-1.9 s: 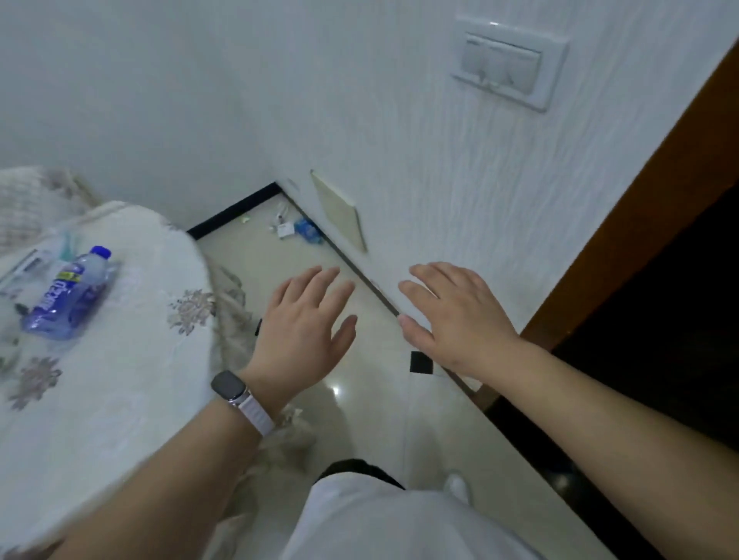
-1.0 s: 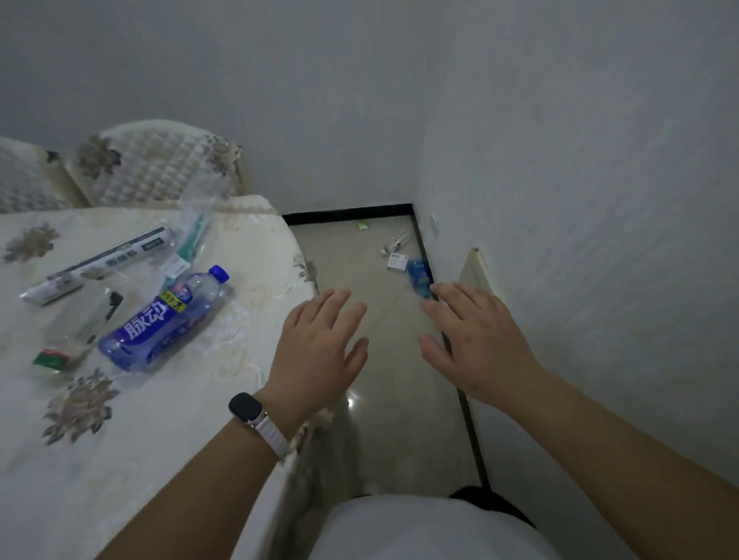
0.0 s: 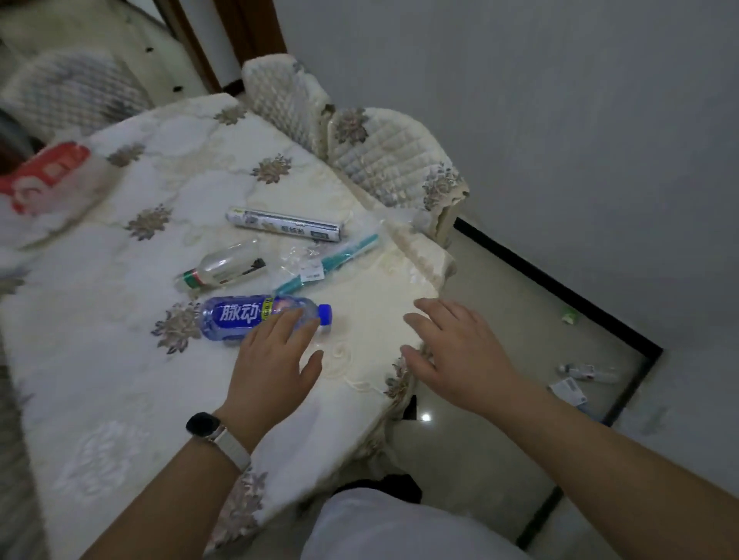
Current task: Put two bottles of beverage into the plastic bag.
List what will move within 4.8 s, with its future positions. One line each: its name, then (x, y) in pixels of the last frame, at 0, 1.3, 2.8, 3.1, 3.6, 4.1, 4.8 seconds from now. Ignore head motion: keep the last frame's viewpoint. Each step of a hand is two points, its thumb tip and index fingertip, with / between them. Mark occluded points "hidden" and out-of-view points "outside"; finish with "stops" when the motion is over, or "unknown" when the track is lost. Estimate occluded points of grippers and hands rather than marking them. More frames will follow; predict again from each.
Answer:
blue drink bottle with blue cap: (262, 316) (261, 317) (136, 478) outside outside hidden outside
clear bottle with white cap and green neck label: (223, 268) (227, 262) (155, 349) (14, 548) outside outside outside
left hand: (315, 357)/(310, 326) (279, 340)/(261, 304) (158, 459)/(116, 473) outside outside unknown
right hand: (409, 348)/(414, 323) (252, 249)/(246, 236) (178, 362)/(137, 320) outside outside outside outside

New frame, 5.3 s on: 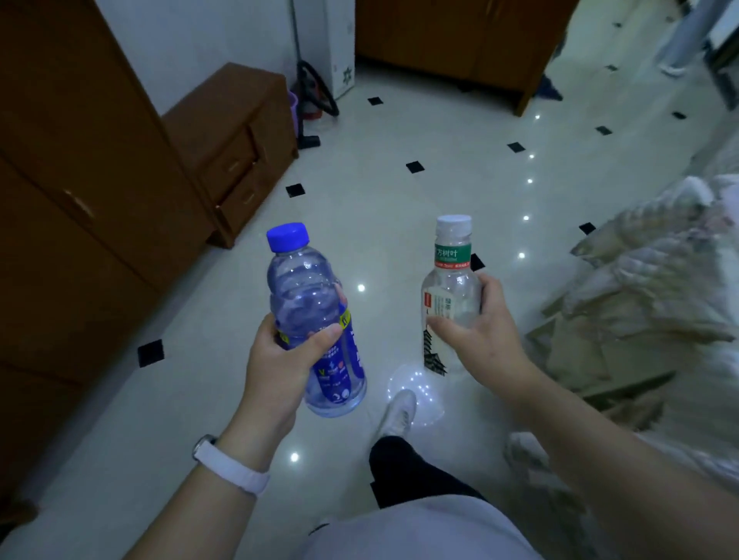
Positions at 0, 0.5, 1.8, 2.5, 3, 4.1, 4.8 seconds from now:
blue drink bottle with blue cap: (315, 323) (418, 122) (512, 14) outside (734, 16) outside outside
clear bottle with white cap and green neck label: (450, 297) (500, 135) (565, 38) (690, 37) outside outside outside
left hand: (339, 335)/(319, 308) (414, 166)/(393, 155) (507, 55)/(505, 51) (637, 21)/(634, 31) (719, 43)/(723, 57) outside outside
right hand: (430, 318)/(458, 283) (474, 167)/(502, 146) (548, 64)/(575, 59) (671, 56)/(702, 60) (738, 61)/outside outside outside

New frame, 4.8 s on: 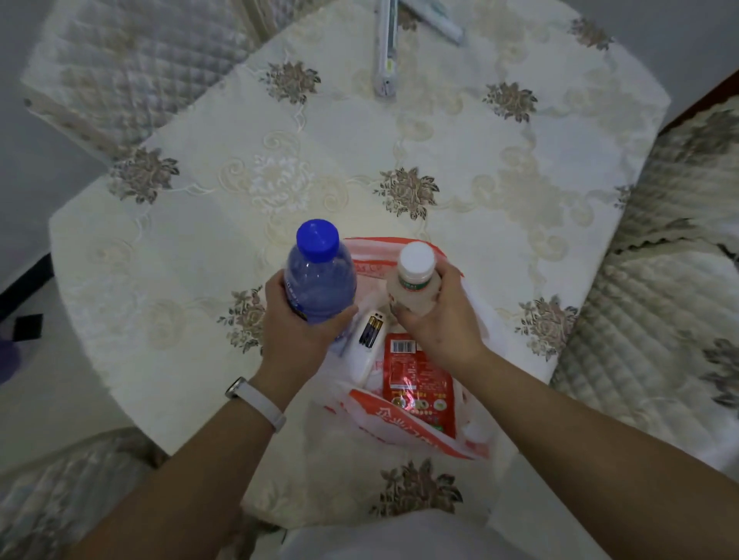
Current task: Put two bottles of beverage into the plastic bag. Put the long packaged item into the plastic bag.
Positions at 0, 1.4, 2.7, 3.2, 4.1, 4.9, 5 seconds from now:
blue drink bottle with blue cap: (320, 285) (334, 305) stops
clear bottle with white cap and green neck label: (415, 285) (459, 340) hidden hidden hidden hidden hidden
left hand: (352, 313)/(307, 274) (461, 478)/(461, 436) outside outside outside outside outside
right hand: (391, 306)/(426, 258) (525, 492)/(534, 450) outside outside outside outside outside

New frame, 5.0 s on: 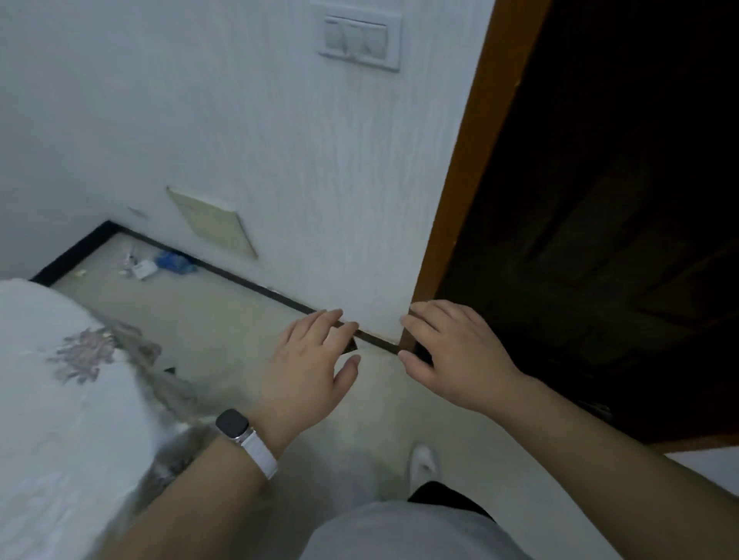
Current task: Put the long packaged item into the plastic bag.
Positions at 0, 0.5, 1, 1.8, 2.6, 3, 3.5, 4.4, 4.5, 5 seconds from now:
long teal and white item in clear plastic: outside outside outside outside outside outside outside outside outside (65, 268)
left hand: (351, 358)/(347, 330) (247, 244)/(233, 231) (149, 224)/(132, 221) outside outside outside outside outside outside (53, 276)/(57, 272)
right hand: (404, 353)/(405, 322) (293, 217)/(291, 206) (184, 190)/(177, 182) (6, 162)/(2, 163) outside outside outside outside outside outside

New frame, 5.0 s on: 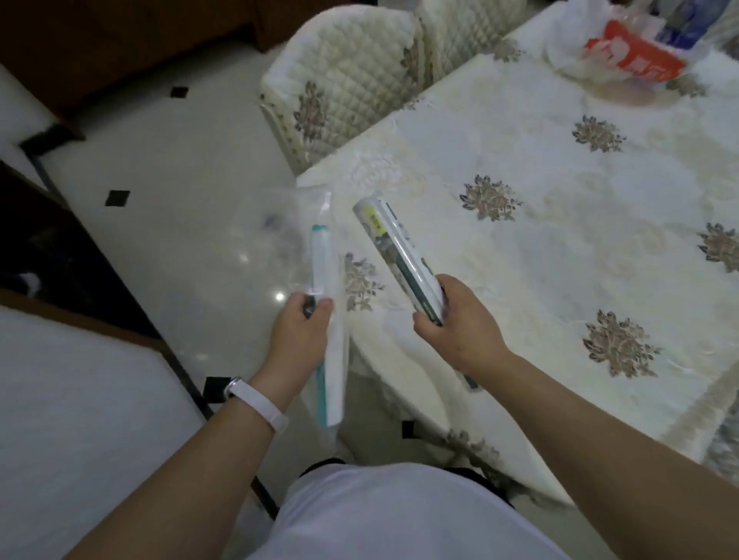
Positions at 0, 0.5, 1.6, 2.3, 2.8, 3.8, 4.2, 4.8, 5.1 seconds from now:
long white roll with printed wrapper: (413, 283) (235, 240) (180, 41) outside outside outside outside outside outside
long teal and white item in clear plastic: (327, 323) (168, 301) (130, 65) outside outside outside outside outside outside
left hand: (326, 295)/(327, 307) (150, 262)/(164, 277) (131, 42)/(132, 44) outside outside outside outside outside outside
right hand: (415, 314)/(426, 293) (227, 267)/(233, 236) (171, 49)/(179, 35) outside outside outside outside outside outside

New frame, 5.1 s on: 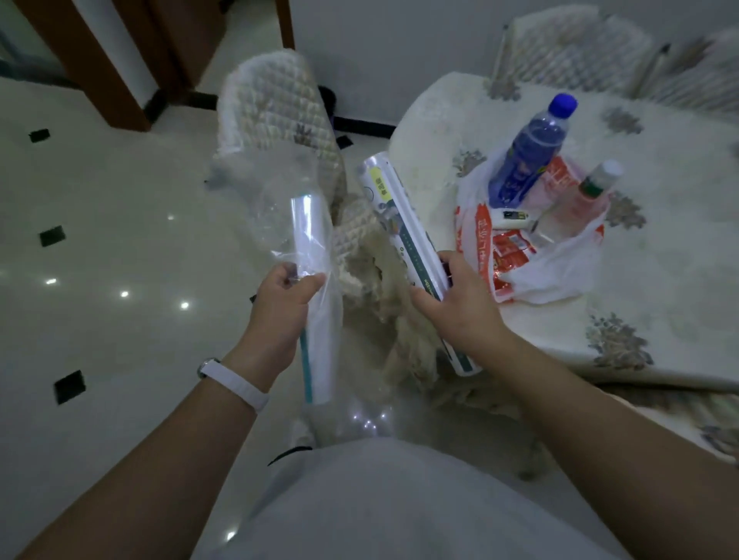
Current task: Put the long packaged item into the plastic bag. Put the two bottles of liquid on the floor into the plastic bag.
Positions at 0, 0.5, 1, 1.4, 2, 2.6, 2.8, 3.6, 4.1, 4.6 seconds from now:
long white roll with printed wrapper: (420, 261) (491, 255) (571, 196) (613, 225) (561, 174) (523, 223) (516, 238) (516, 246) stops
long teal and white item in clear plastic: (313, 298) (393, 246) (502, 182) (563, 168) (502, 212) (486, 226) (488, 223) (497, 217) (497, 217) hidden
left hand: (326, 270)/(316, 275) (411, 228)/(409, 227) (521, 165)/(519, 162) (574, 170)/(577, 161) (516, 202)/(512, 202) (493, 210)/(496, 207) (493, 207)/(497, 205) (521, 229)/(544, 227) (661, 464)/(706, 461) outside
right hand: (410, 287)/(427, 262) (471, 271)/(499, 258) (546, 208)/(576, 203) (588, 233)/(616, 234) (536, 178)/(565, 181) (503, 218)/(529, 228) (499, 238)/(525, 242) (535, 247)/(561, 263) (679, 505)/(718, 532) outside

